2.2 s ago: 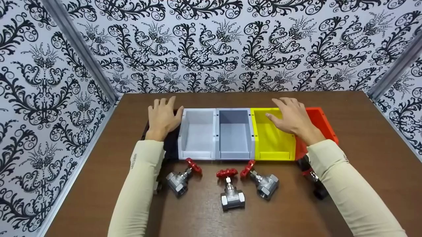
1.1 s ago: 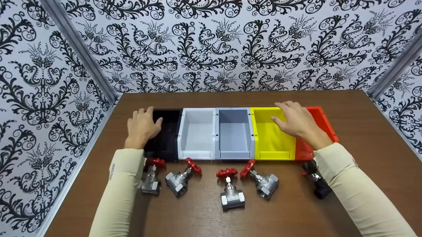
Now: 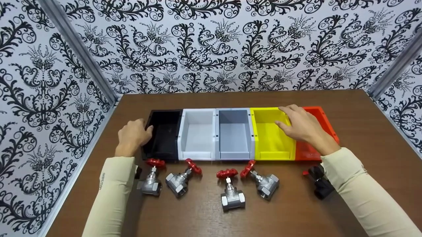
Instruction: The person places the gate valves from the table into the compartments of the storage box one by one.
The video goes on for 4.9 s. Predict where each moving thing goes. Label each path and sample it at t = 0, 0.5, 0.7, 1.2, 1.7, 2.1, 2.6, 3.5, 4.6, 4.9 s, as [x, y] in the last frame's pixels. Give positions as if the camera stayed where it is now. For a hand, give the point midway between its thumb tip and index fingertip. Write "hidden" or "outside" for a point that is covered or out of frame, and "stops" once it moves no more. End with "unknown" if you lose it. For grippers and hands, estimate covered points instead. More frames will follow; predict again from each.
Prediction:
left hand: [148, 127] [147, 132] stops
right hand: [280, 116] [281, 121] [281, 122] [286, 126] [294, 131] [300, 133] [307, 137] [319, 156] [323, 168] [322, 169]

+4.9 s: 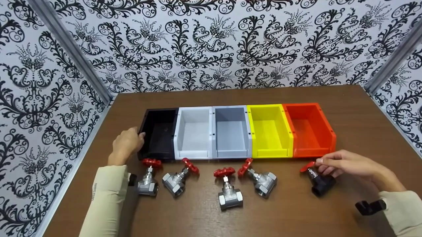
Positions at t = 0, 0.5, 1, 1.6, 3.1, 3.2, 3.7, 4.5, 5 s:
black gate valve with red handwheel: [318, 180] [318, 180] [318, 180] [320, 181] [326, 173] [327, 173] [325, 173] [325, 164] [324, 154]
right hand: [320, 166] [319, 172] [317, 177] [318, 177] [319, 167] [319, 167] [317, 168] [319, 159] [319, 148]

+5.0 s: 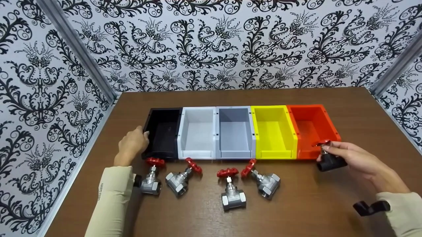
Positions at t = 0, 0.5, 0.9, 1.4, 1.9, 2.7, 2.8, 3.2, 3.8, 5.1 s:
black gate valve with red handwheel: [329, 157] [323, 147] [321, 143] [320, 138] [318, 136] [311, 133] [311, 133] [309, 133] stops
right hand: [323, 151] [318, 142] [316, 138] [316, 133] [314, 130] [307, 129] [307, 129] [305, 129] [305, 128] [302, 128]

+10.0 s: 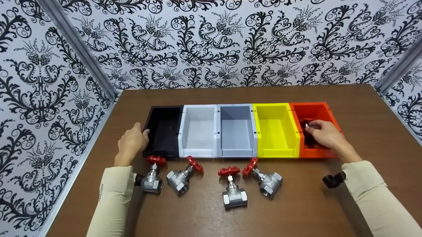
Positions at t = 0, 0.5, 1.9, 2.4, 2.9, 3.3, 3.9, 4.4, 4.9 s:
right hand: [308, 127] [308, 126] [285, 149] [280, 154] [276, 160] [273, 161] [267, 163] [262, 167] [261, 173]

